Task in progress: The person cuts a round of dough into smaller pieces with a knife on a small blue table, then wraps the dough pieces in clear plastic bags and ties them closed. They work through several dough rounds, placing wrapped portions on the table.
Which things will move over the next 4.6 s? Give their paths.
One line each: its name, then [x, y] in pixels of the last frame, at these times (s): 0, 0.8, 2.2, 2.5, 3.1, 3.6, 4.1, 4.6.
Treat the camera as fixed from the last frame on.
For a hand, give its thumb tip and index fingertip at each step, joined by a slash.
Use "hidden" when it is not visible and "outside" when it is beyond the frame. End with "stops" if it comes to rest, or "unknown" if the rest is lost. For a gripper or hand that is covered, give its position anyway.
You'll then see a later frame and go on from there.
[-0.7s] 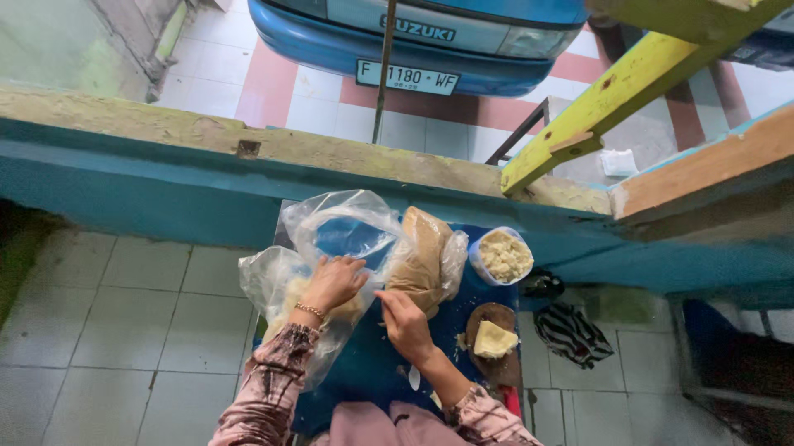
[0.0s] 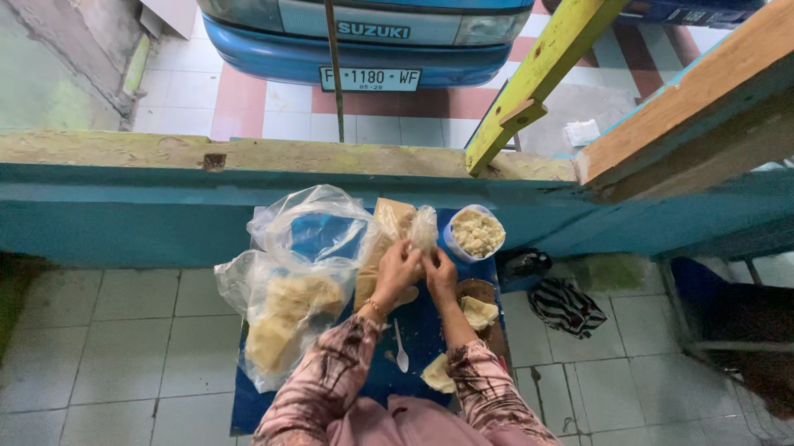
plastic bag of brown powder: [395, 248] [403, 238] [403, 261] [400, 268] [403, 260] [409, 271] stops
left hand: [421, 245]/[413, 232] [441, 197]/[438, 196] [411, 264]/[392, 250] [381, 282]/[394, 271] [393, 269]/[405, 269] [397, 257]/[392, 253] [383, 232]/[396, 236] [378, 280]/[381, 276]
right hand: [419, 246]/[426, 236] [437, 206]/[432, 203] [437, 226]/[430, 239] [429, 218]/[422, 220] [444, 239]/[434, 239] [450, 243]/[440, 254] [432, 249]/[437, 249] [447, 215]/[432, 219]

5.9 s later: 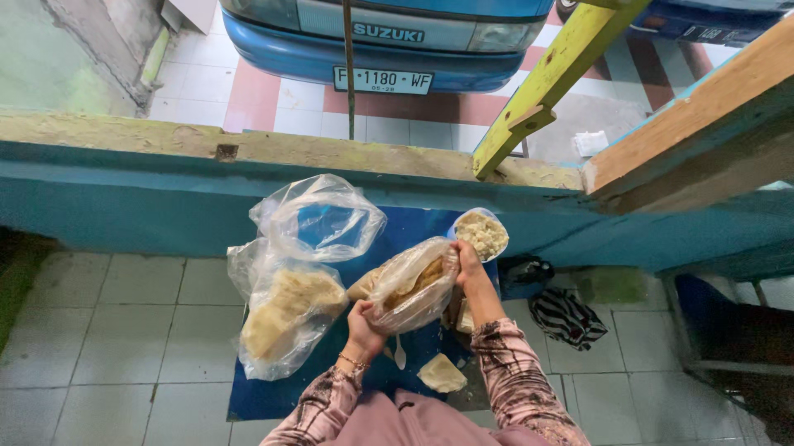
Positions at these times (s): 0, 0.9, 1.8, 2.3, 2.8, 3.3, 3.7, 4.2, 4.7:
plastic bag of brown powder: [406, 285] [420, 248] [422, 240] stops
empty clear plastic bag: [319, 219] [319, 219] [329, 223] [321, 236] stops
left hand: [373, 289]/[388, 288] [402, 234]/[395, 233] [334, 254]/[346, 255] [346, 255]/[344, 264] [339, 236]/[346, 228] [175, 365]/[173, 357] [302, 296]/[303, 292] [299, 302]/[298, 299] [303, 324]/[302, 319]
right hand: [440, 223]/[433, 232] [440, 210]/[443, 203] [371, 259]/[369, 242] [364, 268]/[359, 268] [372, 274]/[354, 262] [459, 305]/[459, 291] [455, 327]/[455, 317] [487, 337]/[485, 324] [463, 383]/[475, 367]

